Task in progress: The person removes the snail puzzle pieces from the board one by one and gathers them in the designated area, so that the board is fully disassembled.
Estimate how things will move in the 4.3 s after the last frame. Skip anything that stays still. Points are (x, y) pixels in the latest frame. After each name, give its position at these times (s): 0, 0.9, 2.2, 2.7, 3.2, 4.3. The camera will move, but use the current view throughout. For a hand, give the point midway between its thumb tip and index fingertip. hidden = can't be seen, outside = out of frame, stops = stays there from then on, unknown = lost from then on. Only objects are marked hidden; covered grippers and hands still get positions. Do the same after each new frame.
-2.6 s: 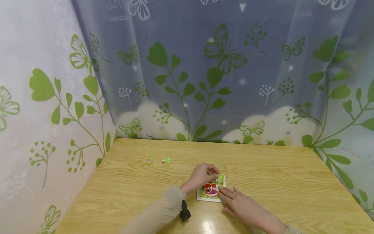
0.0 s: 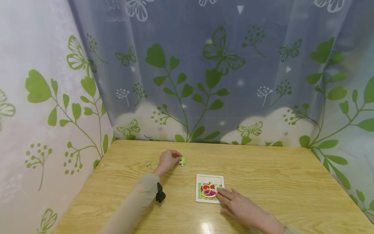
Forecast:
left hand: (182, 155) (182, 154) (195, 169) (200, 174) (202, 177) (205, 178)
right hand: (217, 197) (217, 198) (216, 195) (210, 197) (208, 200) (208, 200)

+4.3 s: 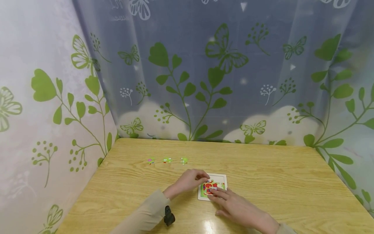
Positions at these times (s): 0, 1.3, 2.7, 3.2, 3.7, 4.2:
red and green edge puzzle piece: (207, 185) (206, 185) (184, 172) (169, 169) (152, 164) (147, 172)
left hand: (208, 176) (203, 179) (181, 166) (167, 163) (151, 159) (147, 165)

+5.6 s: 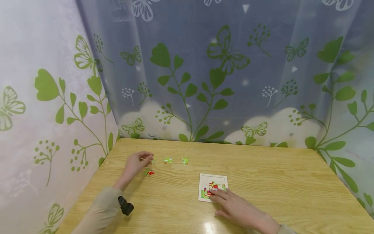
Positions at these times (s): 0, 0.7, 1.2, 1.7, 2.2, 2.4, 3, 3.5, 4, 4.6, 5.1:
left hand: (154, 154) (177, 156) (195, 161) (206, 168) (211, 174) (212, 175) stops

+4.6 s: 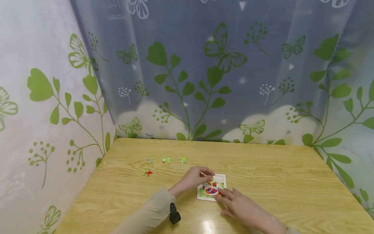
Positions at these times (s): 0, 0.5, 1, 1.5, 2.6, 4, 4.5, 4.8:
multicolored snail shell center puzzle piece: (212, 185) (212, 184) (213, 185) (213, 183) (191, 177) (164, 171) stops
left hand: (212, 174) (212, 175) (212, 176) (211, 177) (190, 169) (164, 163) (165, 165) (165, 161)

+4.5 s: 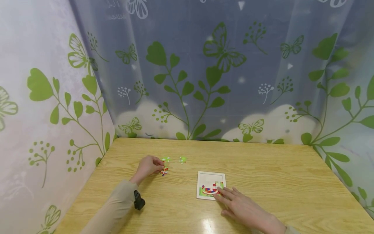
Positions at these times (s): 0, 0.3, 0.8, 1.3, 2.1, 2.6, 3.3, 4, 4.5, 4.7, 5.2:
white and green edge puzzle piece: (219, 184) (219, 184) (219, 184) (219, 184) (219, 184) (219, 184) (219, 184) (219, 184) (219, 183) (217, 181) (209, 179)
left hand: (165, 164) (165, 160) (175, 159) (189, 160) (207, 167) (213, 174) (217, 174) (216, 178) (215, 177) (214, 175) (206, 173)

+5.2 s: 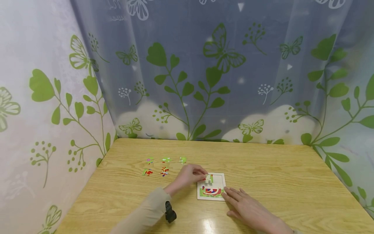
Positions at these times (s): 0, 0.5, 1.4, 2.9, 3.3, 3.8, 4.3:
white and green edge puzzle piece: (209, 179) (195, 174) (181, 171) hidden hidden hidden (180, 171)
left hand: (206, 173) (193, 168) (181, 164) (188, 165) (192, 169) (197, 169) (202, 177)

